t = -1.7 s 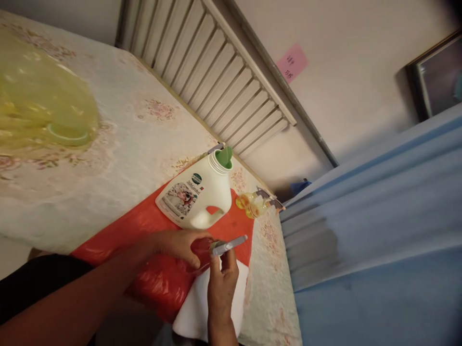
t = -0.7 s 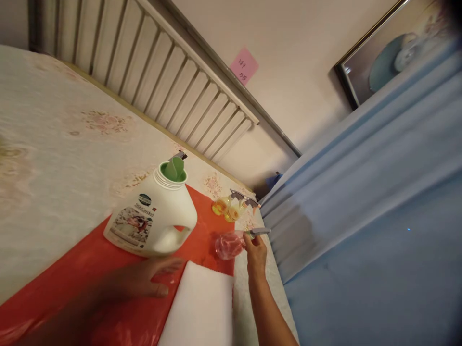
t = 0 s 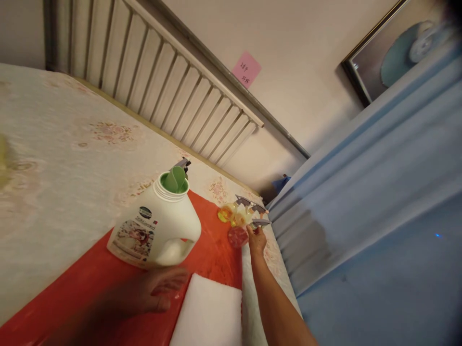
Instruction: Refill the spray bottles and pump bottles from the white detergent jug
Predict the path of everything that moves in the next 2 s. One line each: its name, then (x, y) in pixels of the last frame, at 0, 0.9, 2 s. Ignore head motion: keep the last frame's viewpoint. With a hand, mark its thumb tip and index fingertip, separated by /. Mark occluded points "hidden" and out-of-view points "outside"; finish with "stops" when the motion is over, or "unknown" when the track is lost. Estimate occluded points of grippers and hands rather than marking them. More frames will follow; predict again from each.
left hand: (169, 309)/(190, 273) (167, 318)/(190, 282) outside/(187, 308)
right hand: (253, 222)/(256, 220) (186, 246)/(182, 238) unknown

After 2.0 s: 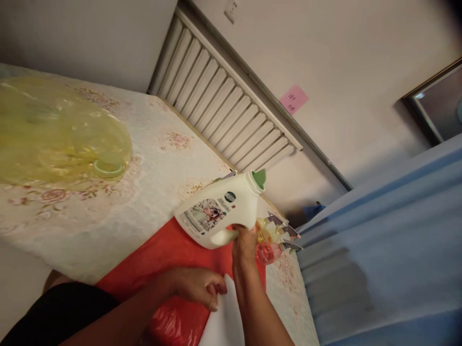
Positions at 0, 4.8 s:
grey and yellow spray head with tube: (230, 174) outside
left hand: (213, 322)/(226, 298) outside/(230, 332)

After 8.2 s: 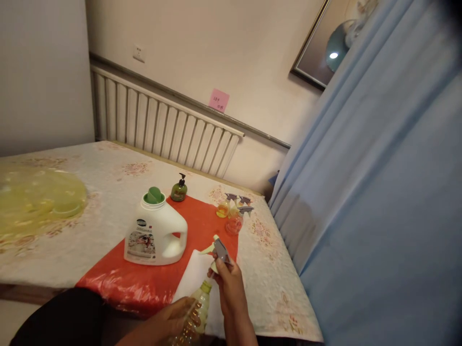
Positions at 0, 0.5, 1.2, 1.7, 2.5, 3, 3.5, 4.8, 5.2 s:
white detergent jug: (154, 233) (154, 233) (154, 233) (154, 233) (150, 233) (152, 200) (196, 227) (204, 251) (202, 254)
ribbed yellow spray bottle: (190, 312) (179, 308) (164, 286) (163, 286) (144, 295) (132, 302) hidden (173, 243) (173, 244)
grey and yellow spray head with tube: (220, 254) (240, 231) (229, 237) (224, 239) (213, 243) (213, 243) hidden hidden hidden
right hand: (218, 258)/(216, 253) (240, 231)/(239, 231) (227, 233)/(228, 233) unknown

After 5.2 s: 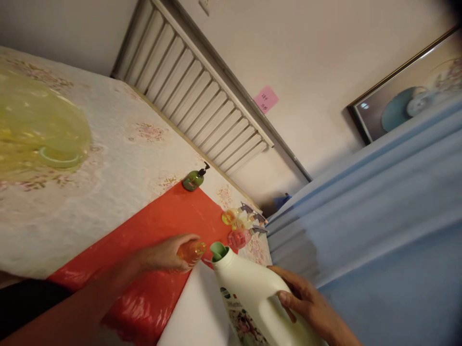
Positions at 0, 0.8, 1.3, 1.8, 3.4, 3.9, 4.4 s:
white detergent jug: (256, 303) (258, 301) (261, 301) (262, 300) (265, 294) stops
right hand: (277, 292)/(263, 273) (270, 283)/(258, 266) (270, 280)/(258, 263) (269, 277)/(257, 260) (269, 273)/(257, 257) stops

